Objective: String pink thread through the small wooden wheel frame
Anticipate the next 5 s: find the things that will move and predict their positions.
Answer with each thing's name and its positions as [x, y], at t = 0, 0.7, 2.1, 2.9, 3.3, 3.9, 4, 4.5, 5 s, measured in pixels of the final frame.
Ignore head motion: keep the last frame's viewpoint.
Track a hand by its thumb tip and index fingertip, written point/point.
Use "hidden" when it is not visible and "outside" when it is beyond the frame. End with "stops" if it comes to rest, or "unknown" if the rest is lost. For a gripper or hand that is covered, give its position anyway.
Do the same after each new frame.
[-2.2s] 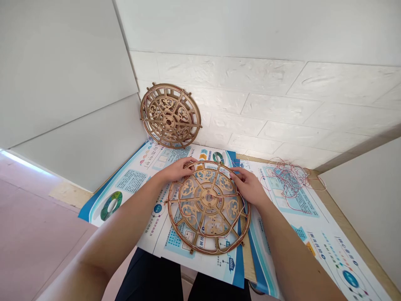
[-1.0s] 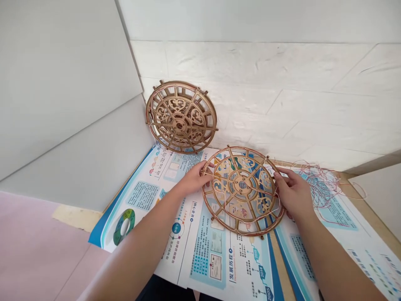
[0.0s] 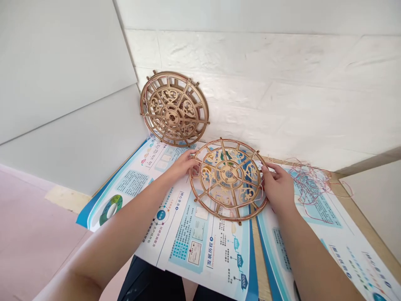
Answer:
small wooden wheel frame: [229, 176] [235, 168] [241, 167] [244, 169] [245, 171] [241, 167] [241, 166] [238, 164] [238, 166]
left hand: [200, 164]/[200, 155] [214, 181]/[205, 158] [214, 180]/[213, 184] [214, 182]/[215, 185] [210, 186]/[218, 183] [215, 179]/[208, 158] [216, 180]/[209, 160] [214, 177]/[206, 161] [211, 177]/[204, 161]
right hand: [260, 164]/[260, 165] [269, 164]/[269, 163] [277, 164]/[276, 162] [282, 166]/[279, 163] [280, 166]/[276, 164] [282, 165]/[279, 162] [282, 165]/[280, 162] [282, 164]/[281, 162] [281, 173]/[283, 162]

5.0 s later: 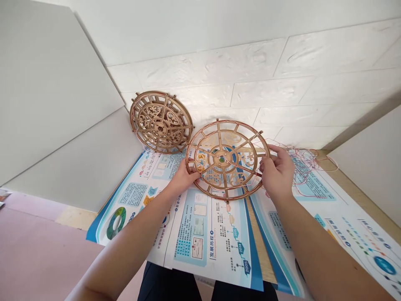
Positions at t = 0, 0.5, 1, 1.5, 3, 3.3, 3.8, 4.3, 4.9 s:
small wooden wheel frame: [224, 159] [217, 159] [216, 168] [219, 168] [212, 160] [212, 161] [214, 161] stops
left hand: [202, 173]/[195, 161] [196, 169]/[191, 157] [198, 171]/[192, 157] [198, 174]/[194, 156] [193, 165]/[188, 153] [194, 165]/[188, 153] [196, 166]/[190, 153] stops
right hand: [261, 157]/[262, 148] [257, 158]/[255, 152] [246, 161]/[246, 164] [244, 163]/[246, 163] [235, 177]/[232, 160] [234, 179]/[231, 160] [235, 177]/[234, 161] [241, 180]/[235, 159] [237, 178]/[236, 160]

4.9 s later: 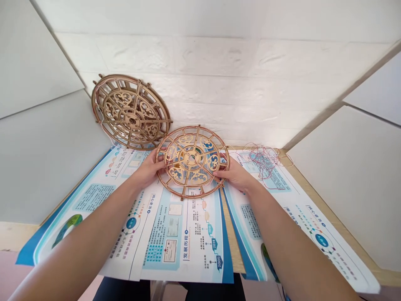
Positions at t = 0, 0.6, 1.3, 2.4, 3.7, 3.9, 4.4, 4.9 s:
right hand: [213, 174]/[213, 156] [212, 173]/[213, 156] [211, 172]/[212, 157] [217, 155]/[219, 158] [220, 159]/[221, 159] [220, 160]/[222, 159] [222, 160]/[224, 161] [223, 159]/[225, 160]

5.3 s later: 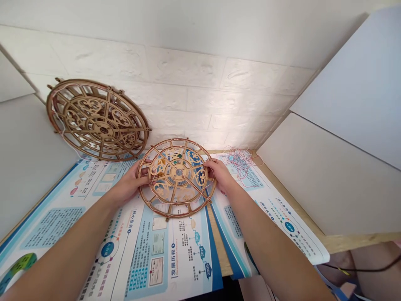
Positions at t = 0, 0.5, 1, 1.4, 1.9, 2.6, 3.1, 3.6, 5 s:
left hand: [158, 179]/[153, 163] [157, 178]/[152, 163] [157, 179]/[151, 164] [157, 178]/[153, 163] [157, 179]/[153, 163] [158, 176]/[153, 164] [155, 181]/[155, 161] [153, 180]/[153, 162] [147, 180]/[149, 165]

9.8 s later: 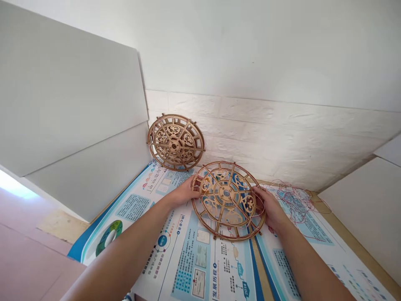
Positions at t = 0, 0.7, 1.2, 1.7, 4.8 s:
left hand: [206, 197]/[204, 181] [206, 197]/[206, 179] [206, 197]/[207, 178] [208, 197]/[208, 175] outside/[258, 263]
right hand: [250, 187]/[252, 189] [251, 189]/[253, 190] [251, 190]/[253, 191] [261, 183]/[254, 193] [256, 183]/[250, 192]

